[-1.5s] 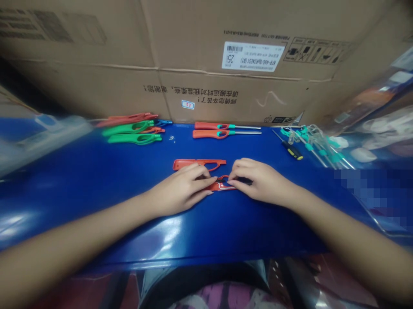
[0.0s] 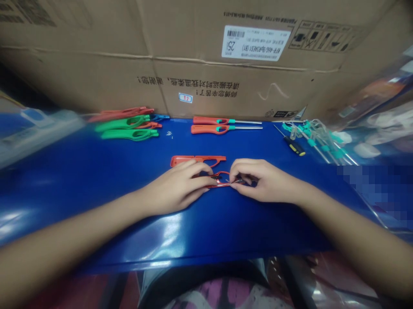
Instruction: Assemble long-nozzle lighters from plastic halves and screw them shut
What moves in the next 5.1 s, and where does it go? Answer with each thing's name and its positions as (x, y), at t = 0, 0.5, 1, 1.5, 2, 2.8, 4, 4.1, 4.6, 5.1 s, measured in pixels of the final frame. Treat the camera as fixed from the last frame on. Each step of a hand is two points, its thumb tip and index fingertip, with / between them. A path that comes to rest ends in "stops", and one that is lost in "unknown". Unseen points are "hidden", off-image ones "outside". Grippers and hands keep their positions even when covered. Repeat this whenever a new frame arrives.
left hand: (207, 189)/(217, 186) (207, 188)/(220, 186) (207, 188)/(219, 185) (205, 188)/(220, 187) (205, 189)/(222, 186) (206, 189)/(220, 186) (204, 186)/(218, 183) (204, 186)/(217, 183) (204, 182)/(215, 180) (203, 182)/(214, 176)
right hand: (234, 185)/(233, 186) (237, 191)/(235, 192) (235, 192)/(232, 189) (234, 191)/(228, 187) (233, 192)/(227, 186) (233, 190)/(225, 185) (243, 176)/(240, 176) (243, 175)/(242, 178) (240, 177)/(243, 179) (283, 132)/(278, 131)

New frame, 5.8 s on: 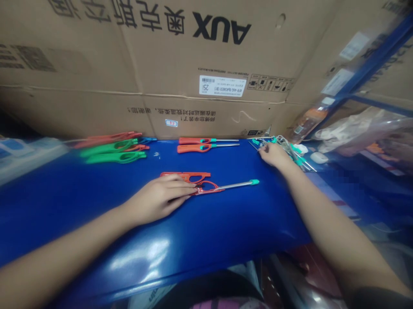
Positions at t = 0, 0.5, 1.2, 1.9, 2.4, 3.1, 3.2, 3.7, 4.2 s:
right hand: (260, 150)/(261, 153) (262, 147)/(258, 146) (261, 147)/(258, 146) (257, 149)/(257, 149) (259, 145)/(257, 147) (236, 158)/(239, 157) (235, 159)/(237, 155) (234, 159)/(231, 157) (234, 165)/(236, 163)

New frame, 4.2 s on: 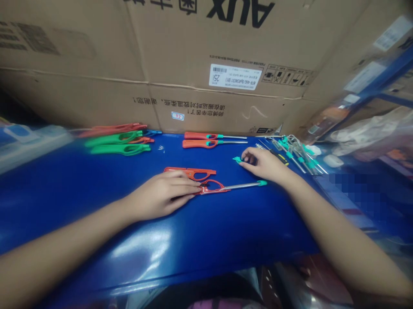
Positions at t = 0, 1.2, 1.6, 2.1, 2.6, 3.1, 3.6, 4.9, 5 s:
red lighter half with metal nozzle: (210, 188) (206, 194) (205, 195) (204, 196) (205, 197) (207, 197) (209, 195) (208, 191) (210, 191)
teal plastic trigger: (237, 160) (212, 190) (209, 191) (208, 192) (209, 193) (210, 194) (211, 192) (214, 189) (214, 189)
clear lighter fuel tank: hidden hidden hidden hidden hidden hidden hidden (242, 152) (232, 154)
right hand: (242, 163)/(243, 161) (218, 193)/(222, 195) (217, 194)/(221, 197) (218, 194)/(219, 199) (218, 196)/(220, 200) (218, 196)/(220, 199) (232, 167)/(232, 167) (244, 156)/(243, 155) (235, 160)/(234, 157)

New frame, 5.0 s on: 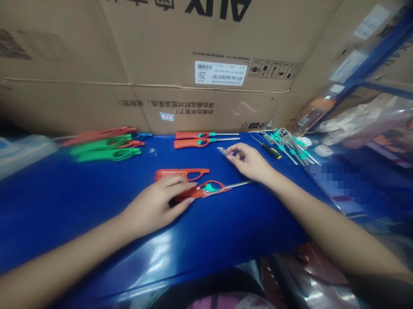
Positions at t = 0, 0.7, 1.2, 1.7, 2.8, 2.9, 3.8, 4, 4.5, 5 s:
clear lighter fuel tank: (225, 152) (190, 187) (175, 183) (192, 189) (194, 192) stops
left hand: (191, 198)/(198, 186) (195, 193)/(200, 177) (188, 187)/(188, 177) (190, 191)/(194, 191) (196, 195)/(199, 193) stops
right hand: (228, 157)/(227, 155) (205, 196)/(198, 190) (213, 196)/(211, 196) (212, 189)/(214, 191) (209, 194)/(209, 197) (208, 195)/(207, 197) (207, 196)/(207, 197) (207, 196)/(206, 198) (208, 198)/(205, 200) (207, 197)/(203, 196)

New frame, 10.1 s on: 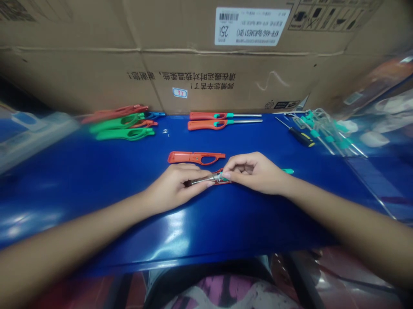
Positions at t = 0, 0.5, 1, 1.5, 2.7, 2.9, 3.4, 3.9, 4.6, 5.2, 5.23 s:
left hand: (212, 184)/(221, 179) (213, 186)/(222, 180) (213, 187)/(222, 180) (212, 186)/(221, 180) (203, 187)/(208, 181) (202, 186)/(206, 183) (201, 183)/(207, 178) (202, 179)/(205, 174) (201, 177)/(205, 173) (205, 182)/(210, 173) (206, 181)/(210, 173)
right hand: (222, 178)/(224, 180) (221, 178)/(224, 181) (222, 176)/(226, 183) (223, 179)/(225, 181) (226, 164)/(227, 174) (228, 163)/(227, 172) (228, 186)/(212, 175) (227, 182)/(215, 173) (231, 180)/(212, 174) (229, 177)/(215, 174) (228, 177)/(215, 174)

